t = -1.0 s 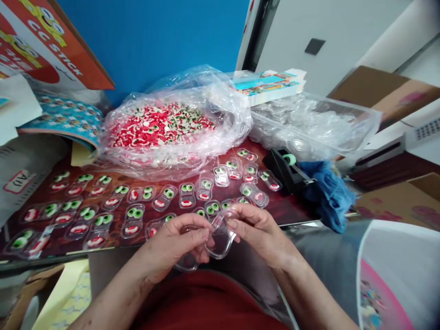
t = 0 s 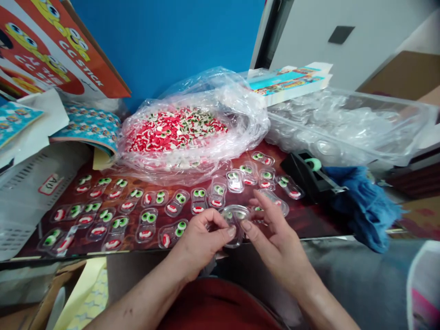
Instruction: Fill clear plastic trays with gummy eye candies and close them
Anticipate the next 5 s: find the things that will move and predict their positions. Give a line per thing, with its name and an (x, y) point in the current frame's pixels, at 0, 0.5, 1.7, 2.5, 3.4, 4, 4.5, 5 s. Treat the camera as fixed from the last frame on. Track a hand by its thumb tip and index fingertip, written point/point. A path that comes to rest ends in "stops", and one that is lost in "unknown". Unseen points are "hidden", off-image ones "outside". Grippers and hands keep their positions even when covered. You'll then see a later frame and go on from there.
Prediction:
clear plastic lid: (234, 225) (231, 235) (228, 229) (222, 224) (226, 230) (227, 231) (227, 228) (217, 222)
clear plastic lid: (188, 223) (209, 275) (204, 270) hidden (200, 271) (199, 271) hidden hidden
left hand: (238, 229)/(228, 234) (240, 237)/(230, 235) (231, 232)/(229, 229) (231, 236)/(227, 240) (231, 240)/(229, 238) (233, 240)/(232, 237) (231, 237)/(229, 236) (217, 230)/(225, 235)
right hand: (246, 225)/(249, 197) (238, 230)/(228, 210) (235, 249)/(229, 217) (230, 253)/(225, 222) (236, 252)/(229, 219) (236, 253)/(231, 219) (235, 252)/(229, 219) (234, 245)/(222, 216)

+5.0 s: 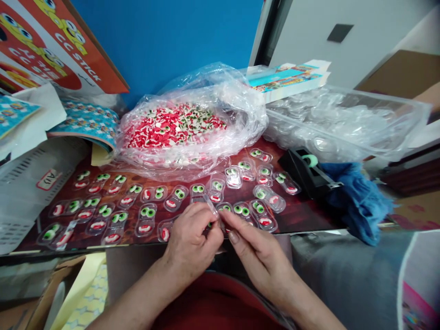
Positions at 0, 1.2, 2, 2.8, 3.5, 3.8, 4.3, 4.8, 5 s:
clear plastic lid: (215, 214) (234, 217) (240, 221) (237, 217) (274, 205) (263, 209) (266, 213) (269, 218) (269, 218)
clear plastic lid: hidden hidden hidden hidden (228, 206) (232, 210) (240, 216) (246, 210) (243, 208)
clear plastic lid: hidden hidden hidden hidden (214, 226) (220, 231) (226, 237) (189, 209) (192, 214)
left hand: (215, 222)/(223, 228) (227, 229)/(231, 223) (234, 236)/(243, 224) (232, 223)/(241, 211) (229, 197)/(219, 183) (234, 202)/(225, 191) (238, 205)/(236, 192) (194, 179)/(188, 174) (194, 179)/(193, 180)
right hand: (232, 237)/(221, 209) (234, 227)/(235, 194) (238, 234)/(230, 203) (239, 230)/(236, 194) (279, 214)/(266, 200) (263, 206)/(256, 191) (239, 227)/(237, 203) (243, 225)/(235, 217) (242, 220)/(238, 211)

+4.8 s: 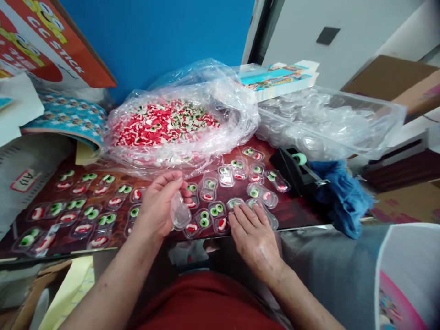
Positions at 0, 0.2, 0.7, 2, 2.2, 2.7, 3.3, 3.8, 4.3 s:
clear plastic lid: (179, 210) (183, 214) (199, 213) (206, 230) (207, 229) (206, 228) (199, 217) (207, 217) (211, 223)
left hand: (185, 178)/(178, 173) (185, 179)/(184, 179) (200, 212)/(194, 206) (207, 227)/(206, 222) (207, 227)/(206, 223) (207, 226)/(208, 225) (197, 224)/(203, 227) (204, 232)/(207, 230) (207, 241)/(212, 238)
right hand: (235, 224)/(227, 216) (234, 219)/(229, 210) (210, 217)/(207, 209) (211, 239)/(209, 215) (212, 240)/(209, 216) (211, 239)/(209, 216) (209, 234)/(199, 213) (209, 231)/(204, 200) (213, 239)/(211, 200)

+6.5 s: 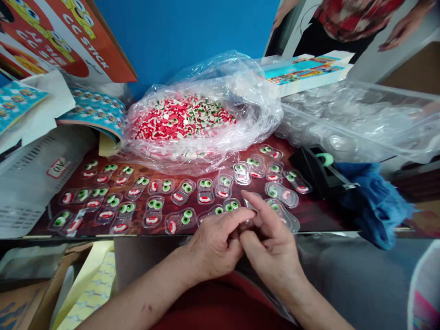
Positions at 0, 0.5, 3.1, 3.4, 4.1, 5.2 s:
clear plastic lid: (247, 213) (215, 189) hidden hidden hidden hidden
clear plastic lid: hidden (276, 202) (238, 211) (238, 211) hidden hidden
clear plastic lid: hidden hidden hidden (330, 145) (199, 212) (204, 220)
left hand: (237, 231)/(256, 213) (213, 194)/(216, 182) (198, 211)/(203, 205) (212, 213)/(214, 203) (209, 217)/(204, 208) (206, 226)/(205, 222)
right hand: (243, 228)/(240, 195) (269, 214)/(270, 190) unknown

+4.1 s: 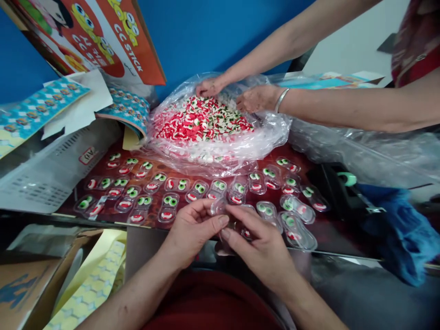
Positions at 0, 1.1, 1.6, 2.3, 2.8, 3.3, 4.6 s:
clear plastic lid: (220, 213) (227, 220) (224, 220) (222, 210) (229, 216) (229, 222) (239, 217)
left hand: (232, 218)/(225, 209) (229, 226)/(226, 223) (228, 223)/(224, 221) (219, 223)/(226, 224) (224, 231)/(230, 231) (225, 237)/(239, 229) (231, 238)/(249, 213)
right hand: (226, 228)/(220, 207) (234, 231)/(227, 214) (229, 233)/(226, 213) (230, 228)/(218, 211) (232, 231)/(225, 208) (233, 233)/(234, 193) (238, 232)/(241, 194)

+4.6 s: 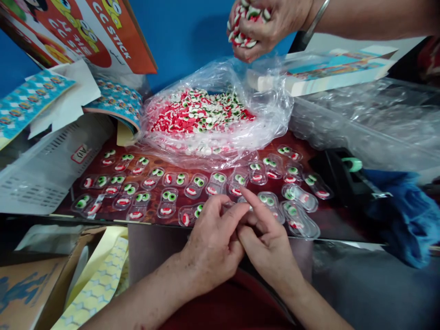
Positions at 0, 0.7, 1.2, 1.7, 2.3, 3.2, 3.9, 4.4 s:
clear plastic lid: (239, 211) (232, 220) (238, 206) (237, 199) (204, 180) (192, 183) (192, 192) (192, 192)
clear plastic lid: hidden hidden hidden hidden (254, 211) (236, 205) stops
left hand: (232, 233)/(250, 206) (226, 229)/(239, 209) (232, 225)/(239, 212) (225, 207)/(231, 198) (203, 183)/(198, 179) (188, 184)/(182, 182) (194, 197)/(193, 196) (194, 199)/(193, 196)
right hand: (238, 226)/(241, 187) (240, 226)/(237, 190) (240, 222)/(244, 187) (242, 212)/(243, 181) (260, 191)/(258, 182) (218, 200)/(210, 207) (201, 207)/(188, 187) (202, 208)/(189, 189)

